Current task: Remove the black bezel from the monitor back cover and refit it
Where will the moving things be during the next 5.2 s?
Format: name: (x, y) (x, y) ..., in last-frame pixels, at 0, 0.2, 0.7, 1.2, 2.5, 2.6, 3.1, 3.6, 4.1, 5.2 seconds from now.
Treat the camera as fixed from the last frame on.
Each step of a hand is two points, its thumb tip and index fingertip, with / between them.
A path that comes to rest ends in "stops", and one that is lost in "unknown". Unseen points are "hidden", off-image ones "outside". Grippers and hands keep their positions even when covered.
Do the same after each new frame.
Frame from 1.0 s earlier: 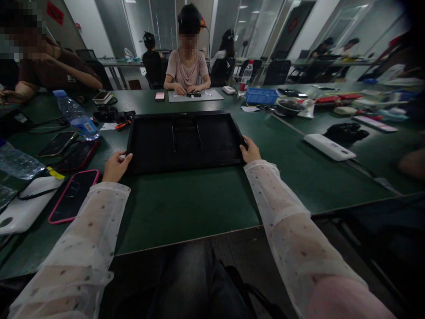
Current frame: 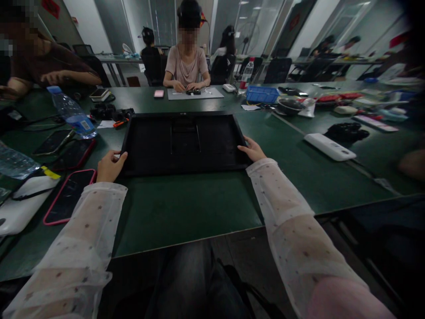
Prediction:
black monitor bezel frame: (184, 143) (184, 143) (226, 135) (275, 126) (257, 81) (234, 88) (185, 127) (182, 148) (182, 151) (187, 147)
black monitor back cover: (184, 144) (184, 143) (226, 136) (276, 128) (289, 130) stops
left hand: (126, 155)/(122, 156) (124, 153)/(123, 156) (122, 150)/(127, 156) (124, 152)/(128, 156) (123, 151)/(126, 153) (120, 149)/(120, 149) (129, 152)/(121, 143) (127, 159)/(126, 156) (129, 160)/(128, 158) (155, 170)/(150, 167)

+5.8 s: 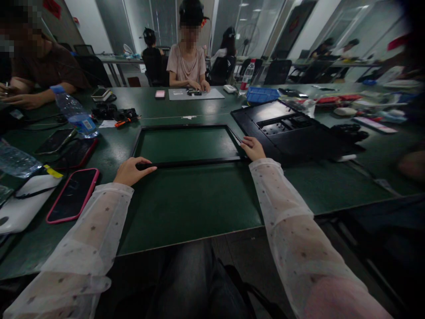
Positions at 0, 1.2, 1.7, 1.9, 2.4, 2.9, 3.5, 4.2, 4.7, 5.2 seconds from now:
black monitor bezel frame: (188, 145) (189, 122) (194, 114) (197, 115) (195, 128) (196, 131) (194, 137) (190, 138) stops
black monitor back cover: (289, 130) (289, 129) (230, 129) (204, 135) (193, 136) (193, 136) (193, 136) (190, 138) stops
left hand: (155, 168)/(150, 165) (148, 157)/(143, 155) (146, 156)/(141, 153) (146, 156)/(140, 153) (153, 161)/(147, 157) (158, 164)/(151, 161) (145, 154)/(146, 152) (134, 159)/(133, 154) (136, 156)/(131, 151) (132, 159)/(129, 153)
right hand: (239, 144)/(242, 138) (284, 144)/(308, 134) (255, 140)/(265, 123) (243, 145)/(246, 128) (270, 123)/(258, 131) (249, 142)/(252, 128) (247, 147)/(250, 134) (244, 145)/(245, 133) stops

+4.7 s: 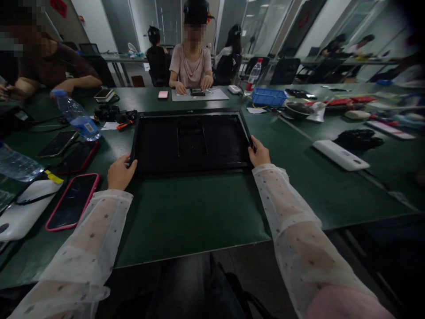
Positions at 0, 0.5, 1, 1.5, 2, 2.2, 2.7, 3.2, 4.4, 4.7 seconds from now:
black monitor bezel frame: (191, 140) (191, 143) (189, 145) (189, 145) (184, 147) stops
black monitor back cover: (191, 142) (191, 144) (189, 146) (189, 146) (185, 148) stops
left hand: (137, 161)/(132, 155) (133, 164)/(131, 158) (134, 162)/(130, 159) (133, 160)/(130, 159) (129, 158)/(124, 161) (129, 159)/(123, 161) (128, 161)/(123, 163) (129, 158)/(124, 163) (120, 157)/(121, 160) (124, 157)/(122, 160)
right hand: (247, 149)/(249, 135) (249, 151)/(251, 138) (248, 153)/(249, 140) (246, 147)/(248, 141) (242, 144)/(242, 143) (241, 144)/(241, 143) (240, 147)/(241, 144) (241, 146)/(242, 143) (236, 150)/(239, 137) (236, 150)/(240, 137)

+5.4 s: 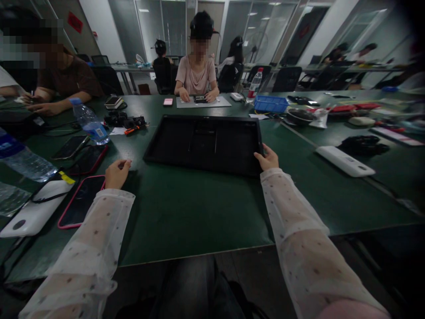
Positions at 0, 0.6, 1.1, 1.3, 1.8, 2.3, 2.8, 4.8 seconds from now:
black monitor bezel frame: (241, 144) (285, 137) (315, 113) (284, 101) (208, 125) (192, 159) (194, 159) (199, 134)
black monitor back cover: (242, 146) (285, 139) (288, 139) (288, 139) (288, 139) (288, 139) (288, 139) (201, 145)
left hand: (130, 161)/(130, 163) (131, 162)/(131, 165) (133, 162)/(131, 166) (130, 159)/(131, 166) (131, 157)/(118, 146) (140, 168)/(142, 163) (155, 171)/(155, 166) (157, 169)/(149, 167)

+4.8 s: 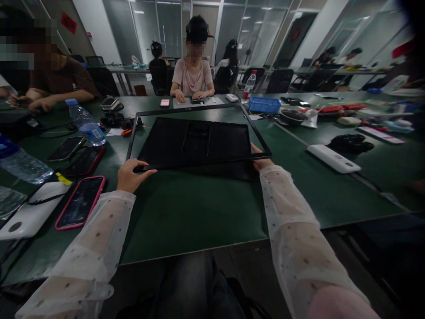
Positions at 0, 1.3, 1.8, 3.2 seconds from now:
black monitor bezel frame: (196, 134) (193, 147) (194, 146) (187, 151)
black monitor back cover: (198, 144) (193, 148) (194, 147) (188, 152)
left hand: (155, 169)/(147, 167) (138, 163)/(133, 159) (138, 167)/(137, 164) (132, 164)/(129, 165)

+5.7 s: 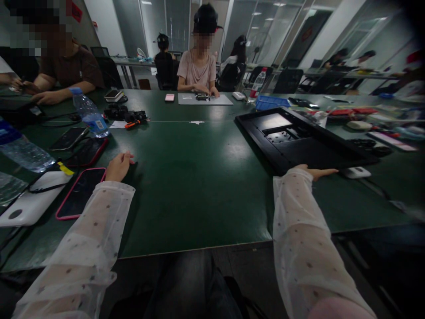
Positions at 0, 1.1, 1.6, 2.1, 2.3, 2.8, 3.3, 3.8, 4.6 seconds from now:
black monitor bezel frame: (292, 141) (315, 114) (254, 122) (200, 130) (194, 141) (190, 157) (190, 158) (190, 157) (194, 154)
left hand: (128, 153)/(133, 158) (129, 152)/(133, 158) (125, 147)/(125, 149) (135, 147)/(131, 142) (137, 153)/(132, 148) (138, 161)/(137, 161) (137, 162)/(135, 159) (137, 161)/(136, 158) (152, 163)/(150, 157)
right hand: (302, 165)/(335, 167) (308, 151)/(350, 140) unknown

